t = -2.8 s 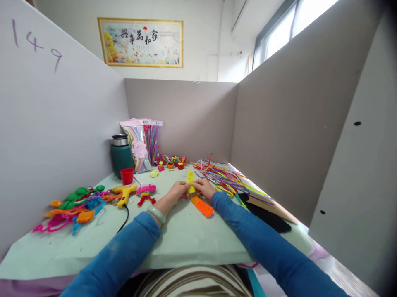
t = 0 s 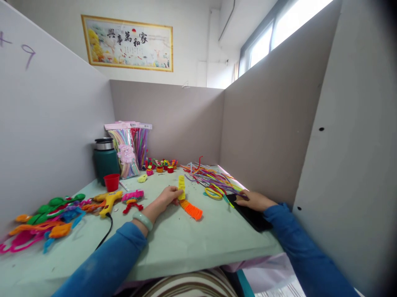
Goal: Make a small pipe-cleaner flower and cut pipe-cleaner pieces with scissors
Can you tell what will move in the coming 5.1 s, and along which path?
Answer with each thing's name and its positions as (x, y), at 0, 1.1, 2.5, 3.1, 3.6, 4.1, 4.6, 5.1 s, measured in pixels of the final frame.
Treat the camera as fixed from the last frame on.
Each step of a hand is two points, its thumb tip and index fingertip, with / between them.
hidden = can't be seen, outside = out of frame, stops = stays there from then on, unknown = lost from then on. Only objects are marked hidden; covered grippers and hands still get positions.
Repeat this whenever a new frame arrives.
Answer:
black smartphone: (251, 214) (247, 238) (250, 212) stops
pink and teal pipe-cleaner craft: (133, 196) (133, 196) hidden (129, 204) (117, 235) (114, 239) (105, 252) hidden
left hand: (187, 191)/(179, 195) (186, 192)/(180, 196) (143, 196)/(145, 189) (134, 206)/(130, 204) (153, 198)/(149, 193) (126, 228)/(121, 227) (171, 182)/(166, 184) (174, 180)/(169, 184)
right hand: (238, 202)/(240, 195) (216, 199)/(224, 197) (183, 188)/(187, 192) (182, 188)/(187, 193) (182, 188)/(187, 193) (182, 189)/(186, 193) (183, 187)/(187, 192) (183, 185)/(187, 189)

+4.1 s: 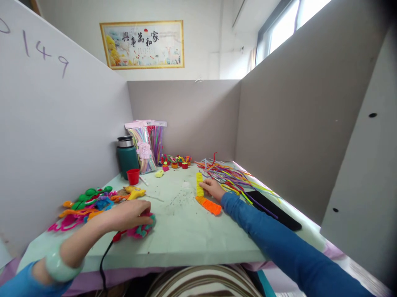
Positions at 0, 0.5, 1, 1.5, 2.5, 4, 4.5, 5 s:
orange woven pipe-cleaner strip: (210, 205) (210, 205) (210, 205) (210, 205) (210, 205) (193, 193) (192, 194) (191, 195)
pink and teal pipe-cleaner craft: (140, 227) (133, 238) hidden hidden hidden hidden hidden hidden
left hand: (149, 218)/(144, 217) (189, 177)/(184, 178) (190, 175)/(186, 178) (199, 183)/(197, 184) (194, 188)/(192, 188) (201, 183)/(194, 185) (200, 185)/(193, 185) (197, 187)/(194, 186)

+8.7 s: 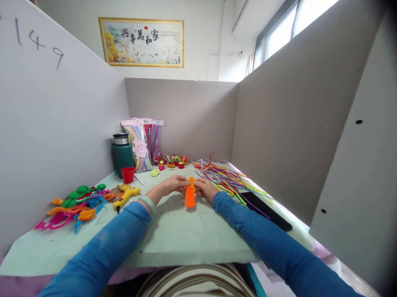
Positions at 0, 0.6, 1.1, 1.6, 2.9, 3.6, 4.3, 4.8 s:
yellow woven pipe-cleaner strip: hidden hidden hidden (193, 192) (188, 191) (188, 193) (193, 179) hidden
orange woven pipe-cleaner strip: (190, 194) (190, 195) (188, 196) (188, 198) (198, 183) (194, 185) (191, 187) (190, 186)
left hand: (191, 184)/(190, 186) (191, 185)/(189, 187) (192, 181)/(190, 182) (192, 182)/(189, 184) (192, 192)/(189, 190) (194, 188)/(196, 186) stops
right hand: (193, 183)/(196, 186) (193, 183)/(195, 186) (192, 185)/(195, 187) (191, 186)/(194, 189) (203, 176)/(205, 179) (199, 177)/(201, 181) (197, 179)/(199, 182) (195, 180)/(197, 182)

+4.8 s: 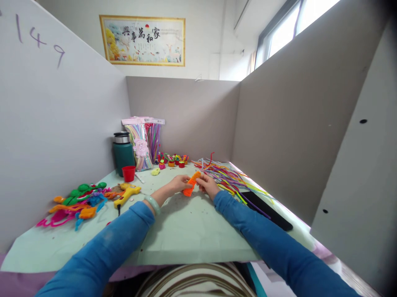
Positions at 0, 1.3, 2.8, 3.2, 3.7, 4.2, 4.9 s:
yellow woven pipe-cleaner strip: hidden (195, 177) (188, 194) stops
orange woven pipe-cleaner strip: (191, 185) (190, 187) (196, 180) stops

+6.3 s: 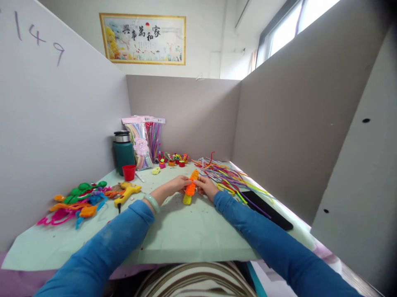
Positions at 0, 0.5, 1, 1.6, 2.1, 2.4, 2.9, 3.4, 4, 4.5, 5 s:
yellow woven pipe-cleaner strip: (187, 199) (187, 201) (187, 200) (188, 200) (190, 198) (188, 197) (188, 196) (188, 193) (186, 188) (185, 187) (190, 182)
left hand: (197, 183)/(193, 186) (197, 187)/(194, 188) (196, 185)/(192, 186) (196, 185)/(192, 186) (195, 180)/(192, 185) (194, 180)/(191, 183) (194, 182)/(192, 181) (195, 180)/(194, 183) (192, 177)/(194, 181) (190, 177)/(194, 178) (195, 184)/(192, 172)
right hand: (193, 181)/(197, 184) (197, 178)/(199, 177) (196, 178)/(195, 181) (194, 181)/(194, 182) (194, 182)/(190, 179) (193, 182)/(188, 178) (193, 182)/(191, 178) (194, 181)/(193, 179) (193, 182)/(190, 180) stops

